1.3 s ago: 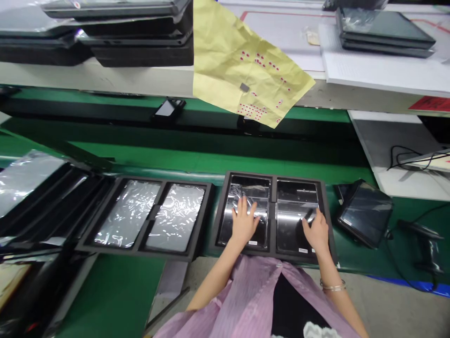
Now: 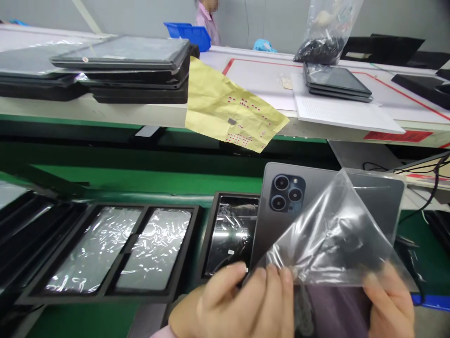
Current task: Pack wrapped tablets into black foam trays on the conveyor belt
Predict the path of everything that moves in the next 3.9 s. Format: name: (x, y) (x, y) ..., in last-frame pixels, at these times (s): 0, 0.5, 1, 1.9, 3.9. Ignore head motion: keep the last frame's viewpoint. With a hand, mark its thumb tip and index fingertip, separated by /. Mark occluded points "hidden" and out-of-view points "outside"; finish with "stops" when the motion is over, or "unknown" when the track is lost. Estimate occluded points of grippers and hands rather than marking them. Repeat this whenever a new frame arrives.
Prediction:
wrapped tablet with three labels: (233, 235) (233, 235) (233, 235) (232, 223) (316, 257)
wrapped dark grey tablet: (327, 239) (341, 257) (323, 254) (304, 245) hidden
left hand: (262, 267)/(286, 281) (271, 284)/(250, 287) unknown
right hand: (362, 270)/(363, 245) (376, 284)/(363, 262) (357, 262)/(356, 237) (318, 234)/(315, 229) (357, 271)/(347, 251)

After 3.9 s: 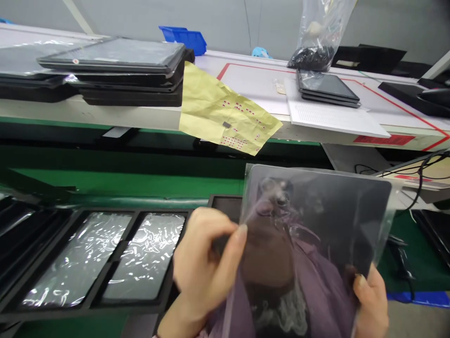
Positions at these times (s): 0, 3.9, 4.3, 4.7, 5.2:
wrapped tablet with three labels: (309, 258) (284, 317) (256, 284) (271, 301) (260, 262)
wrapped dark grey tablet: hidden (328, 275) hidden (294, 274) (291, 258)
left hand: (229, 236)/(226, 243) (247, 251)/(244, 252) unknown
right hand: (349, 271)/(340, 252) (336, 286)/(375, 272) (356, 286)/(346, 274) (374, 285)/(355, 271) (304, 286)/(299, 286)

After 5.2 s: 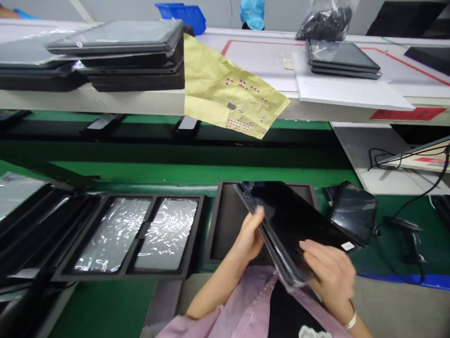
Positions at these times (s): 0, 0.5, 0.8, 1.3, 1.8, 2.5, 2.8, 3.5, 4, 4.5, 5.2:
black foam tray with wrapped tablets: (139, 235) (139, 235) (139, 235) (139, 235) (133, 239) (211, 232) (214, 234) (249, 228) (271, 225) stops
wrapped tablet with three labels: (267, 239) (250, 226) (243, 221) (246, 223) (245, 223) hidden hidden hidden hidden hidden hidden
wrapped dark grey tablet: (295, 225) (307, 214) (303, 216) (292, 227) (286, 227) (286, 227) (286, 227) hidden hidden hidden hidden
wrapped blue-grey tablet: hidden hidden hidden hidden hidden (124, 235) (124, 235) (124, 235) (124, 235) (75, 224) (72, 239)
wrapped dark tablet: hidden hidden hidden hidden hidden hidden hidden (157, 242) (164, 241) (150, 245) (123, 242)
right hand: (309, 259)/(304, 259) (294, 253)/(278, 241) (313, 226)/(323, 217) (314, 231)/(318, 228) (297, 228)/(296, 223) (263, 226)/(272, 209) (264, 224)/(272, 213) unknown

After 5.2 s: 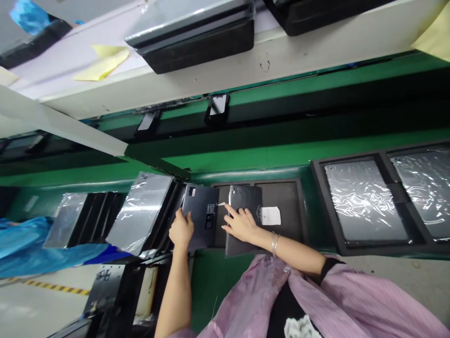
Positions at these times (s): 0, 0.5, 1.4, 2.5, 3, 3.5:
black foam tray with wrapped tablets: (395, 199) (395, 199) (395, 199) (348, 197) outside (41, 281)
wrapped blue-grey tablet: (199, 216) (223, 208) (230, 217) stops
wrapped dark tablet: (243, 219) (263, 219) (365, 197) (330, 233) outside outside
left hand: (189, 213)/(181, 210) (230, 213)/(225, 207) (304, 217)/(300, 211) (321, 273)/(305, 260) outside (9, 335)/(17, 332)
right hand: (223, 227)/(227, 221) (255, 222)/(254, 212) (387, 191)/(382, 177) unknown

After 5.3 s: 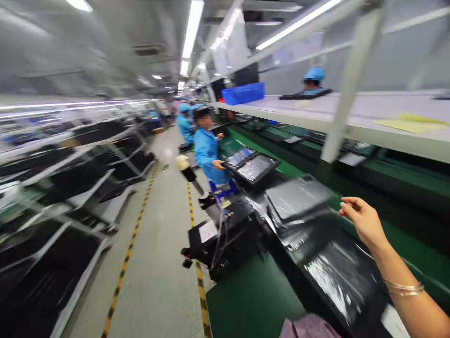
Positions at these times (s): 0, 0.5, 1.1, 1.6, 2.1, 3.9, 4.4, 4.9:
wrapped blue-grey tablet: (341, 280) (341, 280) (341, 280) (346, 253) (353, 247) hidden hidden hidden

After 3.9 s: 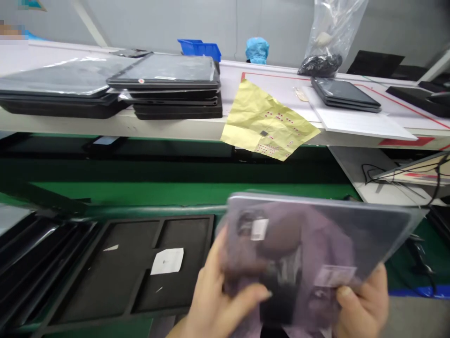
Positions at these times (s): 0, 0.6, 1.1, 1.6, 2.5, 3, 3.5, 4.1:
wrapped blue-grey tablet: (309, 258) (256, 281) (248, 255) (246, 282) (299, 273) (280, 271) (282, 257) (207, 247)
left hand: (255, 279)/(240, 242) (208, 275)/(221, 260) (233, 289)/(236, 278) (173, 277)/(191, 257) (231, 255)/(248, 244) unknown
right hand: (336, 286)/(339, 254) (331, 314)/(334, 289) (324, 313)/(309, 300) (376, 300)/(366, 277) (373, 278)/(355, 259) (349, 254)/(359, 259) (300, 323)/(294, 330) (285, 260)/(281, 250)

